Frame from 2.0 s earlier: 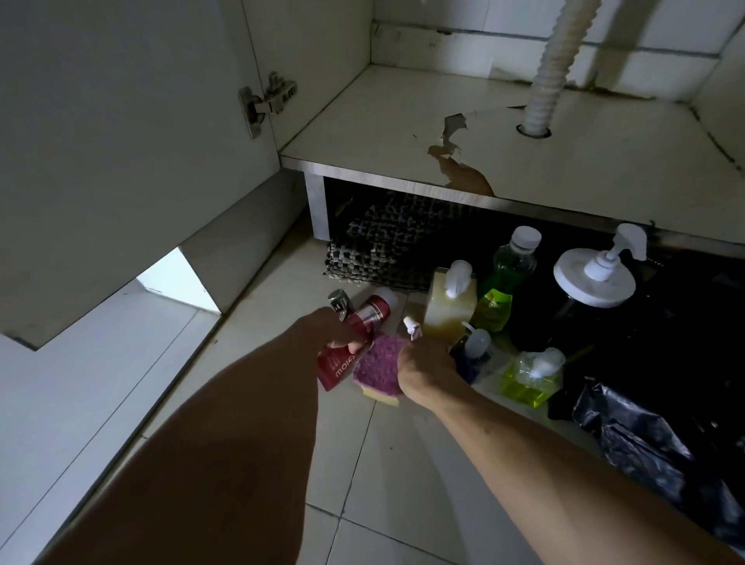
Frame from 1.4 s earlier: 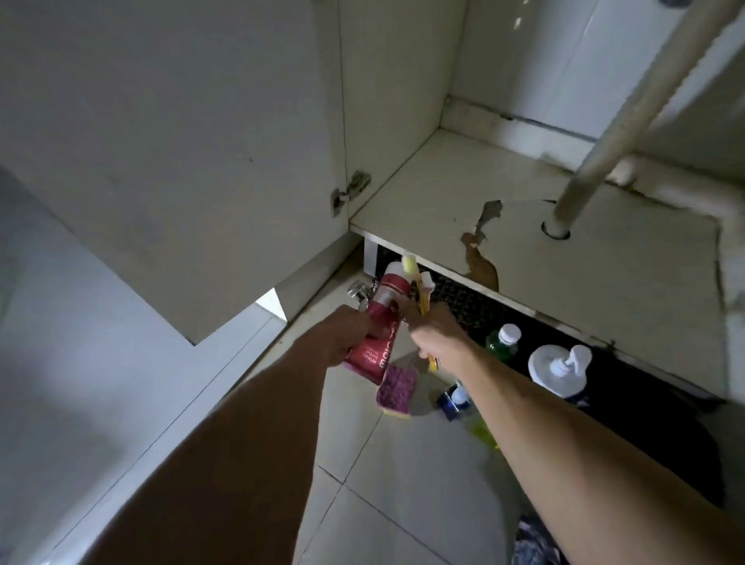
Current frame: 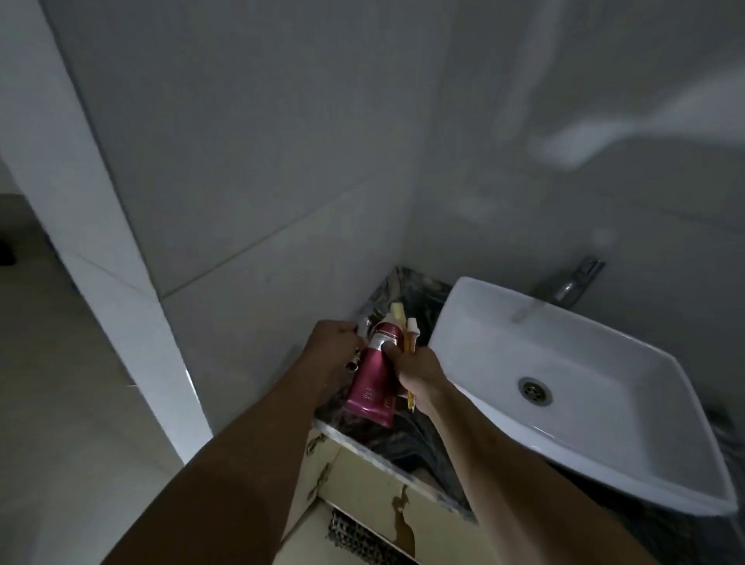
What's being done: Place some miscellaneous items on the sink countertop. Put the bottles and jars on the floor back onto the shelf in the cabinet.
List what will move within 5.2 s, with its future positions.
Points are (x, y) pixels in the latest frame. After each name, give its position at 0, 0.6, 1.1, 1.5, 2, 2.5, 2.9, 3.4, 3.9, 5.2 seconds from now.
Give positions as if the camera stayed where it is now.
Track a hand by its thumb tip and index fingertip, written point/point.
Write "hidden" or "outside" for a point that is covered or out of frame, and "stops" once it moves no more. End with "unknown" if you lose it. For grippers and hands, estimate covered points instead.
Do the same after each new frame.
red tube with white cap: (377, 375) (370, 352) (361, 351) (361, 353) (363, 344) (363, 344) (363, 344) hidden hidden hidden
small toothpaste tube and yellow toothbrush: (410, 345) (391, 320) (368, 324) (366, 327) (365, 320) (366, 326) (366, 326) hidden hidden hidden
left hand: (362, 350)/(367, 340) (360, 326)/(350, 328) (353, 328)/(353, 328) (355, 331)/(356, 334) (344, 340)/(345, 337) (371, 441)/(369, 426) (389, 561)/(387, 545) outside outside outside
right hand: (386, 343)/(390, 356) (375, 326)/(386, 334) (365, 304)/(372, 321) (371, 309)/(371, 322) (375, 316)/(376, 331) (436, 445)/(448, 457) outside outside outside outside

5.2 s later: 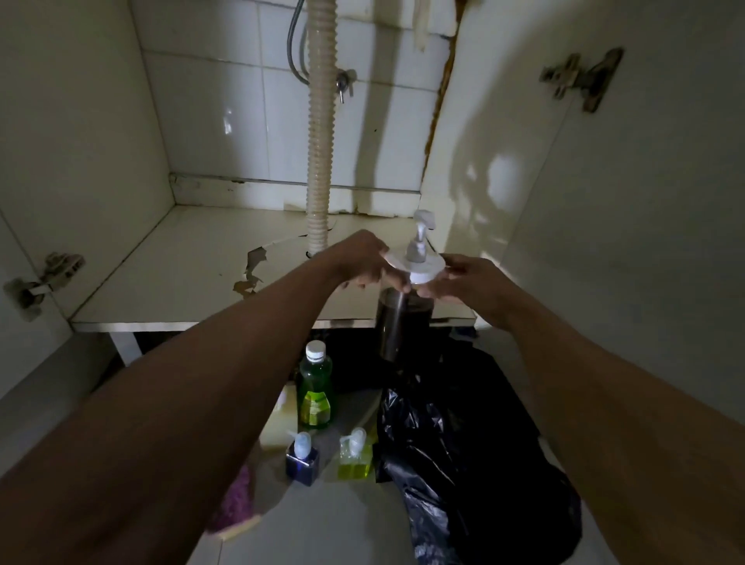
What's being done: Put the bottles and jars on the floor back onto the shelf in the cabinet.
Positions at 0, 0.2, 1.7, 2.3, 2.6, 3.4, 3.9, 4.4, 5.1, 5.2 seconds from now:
large clear pump bottle of dark liquid: (407, 301) (410, 280) (432, 234) (439, 227) stops
green dish soap bottle: (314, 388) (314, 388) (314, 388) (314, 388) (314, 388) (315, 388) (334, 315) (383, 259) (399, 224) (401, 225)
left hand: (404, 292)/(392, 272) (412, 282)/(404, 259) (456, 211)/(419, 193) (459, 204)/(417, 194) (386, 233)/(372, 228) (320, 356)/(318, 348) (343, 250)/(340, 251) (402, 226)/(393, 196) (418, 196)/(410, 172) (417, 195)/(411, 172)
right hand: (419, 296)/(418, 265) (419, 280)/(418, 251) (421, 253)/(432, 253) (431, 255)/(441, 258) (414, 276)/(415, 273) (321, 383)/(325, 361) (322, 330)/(334, 303) (372, 266)/(384, 252) (395, 247)/(411, 244) (397, 246)/(414, 243)

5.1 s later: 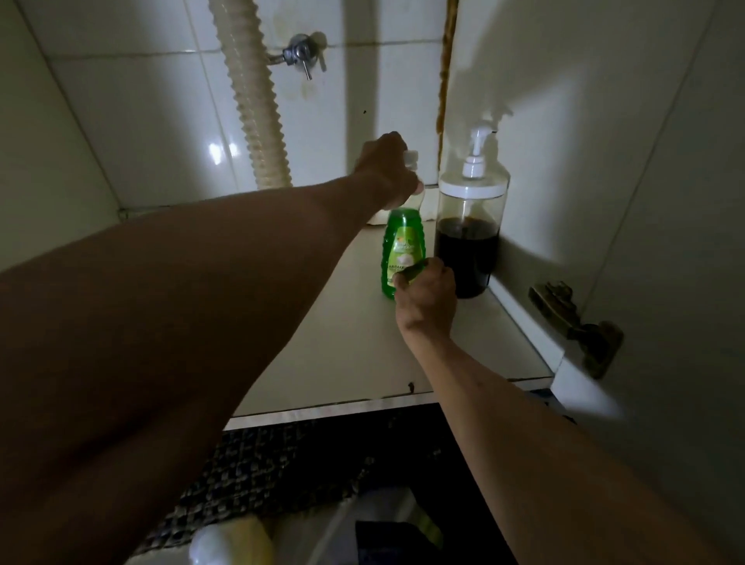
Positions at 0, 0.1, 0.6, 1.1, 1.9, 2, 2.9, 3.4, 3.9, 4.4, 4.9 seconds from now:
cream square pump bottle: (233, 545) (233, 545) (233, 545) (233, 545) (238, 556) (231, 558) (356, 299) (363, 261) stops
left hand: (424, 187)/(408, 152) (423, 186)/(410, 152) (417, 186)/(379, 130) (230, 410)/(247, 392) outside/(208, 514) outside/(202, 509) (348, 305)/(332, 255) (355, 255)/(344, 218) (333, 271)/(304, 228) (182, 501)/(216, 473) outside
right hand: (402, 271)/(427, 262) (406, 268)/(432, 261) (408, 278)/(432, 267) (297, 464)/(296, 448) outside/(252, 549) outside/(247, 536) (357, 322)/(367, 304) (371, 277)/(384, 267) (366, 285)/(379, 276) (283, 500)/(270, 489) outside

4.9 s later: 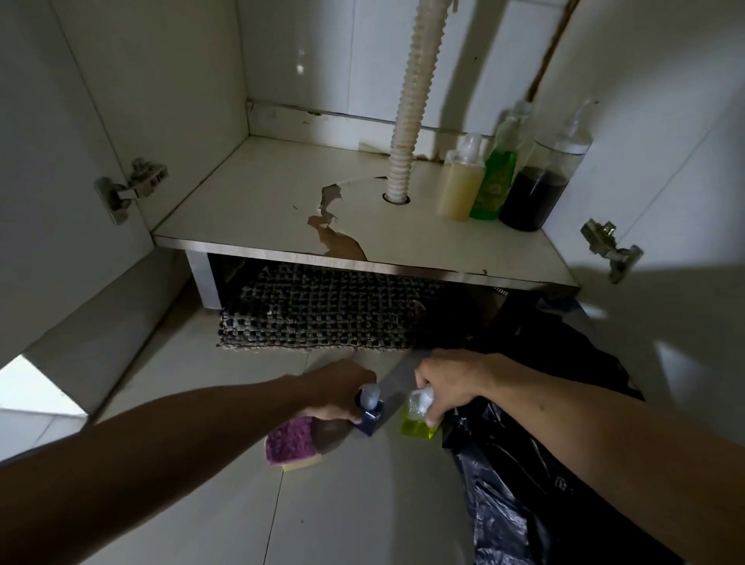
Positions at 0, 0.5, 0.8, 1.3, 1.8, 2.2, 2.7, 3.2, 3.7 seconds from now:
small blue pump bottle: (368, 411) (405, 305) (458, 229) (476, 234) (490, 224) (512, 209) stops
small yellow-green pump bottle: (420, 415) (467, 291) (528, 241) (538, 243) (542, 226) (547, 210) stops
left hand: (361, 421)/(369, 398) (408, 310)/(402, 292) (469, 228)/(454, 207) (480, 240)/(464, 209) (485, 233)/(472, 217) (505, 219)/(499, 210) (498, 223)/(487, 208) (392, 247)/(378, 205) (317, 254)/(317, 243)
right hand: (431, 428)/(431, 397) (489, 284)/(489, 274) (537, 240)/(541, 215) (522, 247)/(553, 234) (526, 232)/(553, 235) (536, 221)/(546, 225) (533, 230)/(546, 227) (432, 243)/(439, 230) (307, 467)/(267, 410)

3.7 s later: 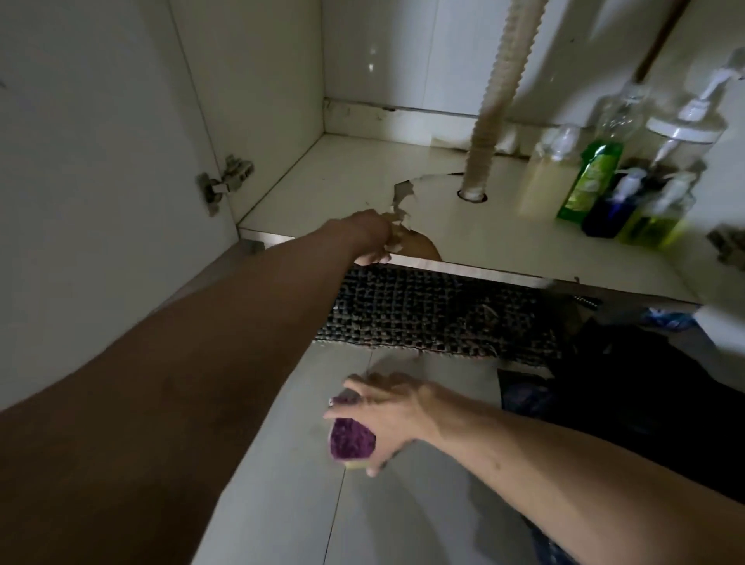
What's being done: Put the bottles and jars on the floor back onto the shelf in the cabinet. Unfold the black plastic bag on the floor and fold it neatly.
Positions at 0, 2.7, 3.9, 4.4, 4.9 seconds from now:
purple and yellow sponge: (350, 433) (552, 226) stops
black plastic bag: (594, 408) (569, 451) (414, 337) outside outside
left hand: (388, 252)/(388, 241) (561, 322)/(576, 311) (39, 181)/(56, 164) unknown
right hand: (370, 470)/(332, 405) (659, 425)/(656, 396) (410, 192)/(429, 186) outside/(376, 544) (343, 516)/(338, 457)

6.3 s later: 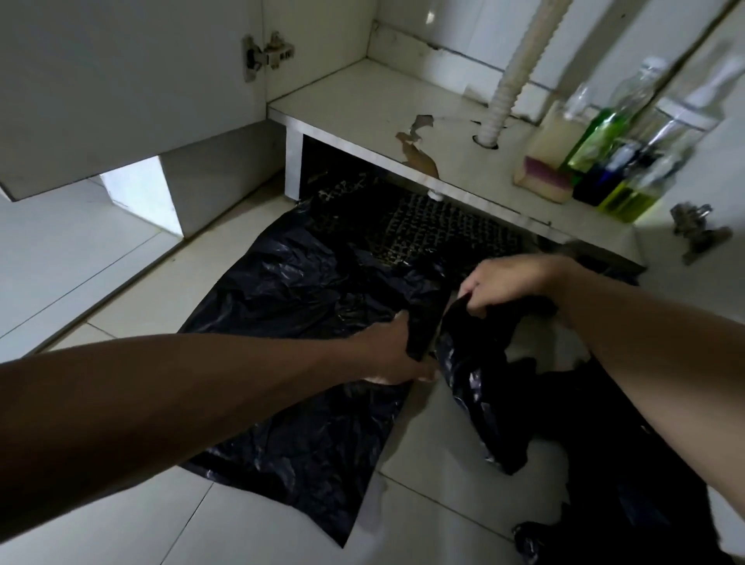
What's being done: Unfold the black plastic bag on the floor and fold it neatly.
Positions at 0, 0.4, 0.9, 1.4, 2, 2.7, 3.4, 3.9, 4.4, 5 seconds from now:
black plastic bag: (489, 373) (404, 278) (422, 241) (385, 230) (380, 161) (329, 322) (322, 347) (312, 345) (310, 334) (301, 343)
left hand: (444, 375)/(418, 310) (391, 267)/(377, 240) (428, 292)/(364, 193) (310, 172)/(331, 160) (307, 62)/(318, 39) (234, 395)/(260, 367) (292, 383)/(289, 323) (271, 277)/(247, 268) (256, 234)/(253, 229) (236, 410)/(258, 314)
right hand: (479, 313)/(468, 317) (455, 260)/(456, 256) (440, 188)/(427, 172) (353, 158)/(362, 136) (455, 98)/(429, 70) (313, 445)/(316, 386) (355, 375)/(354, 336) (357, 280)/(371, 250) (354, 265)/(368, 236) (305, 398)/(330, 323)

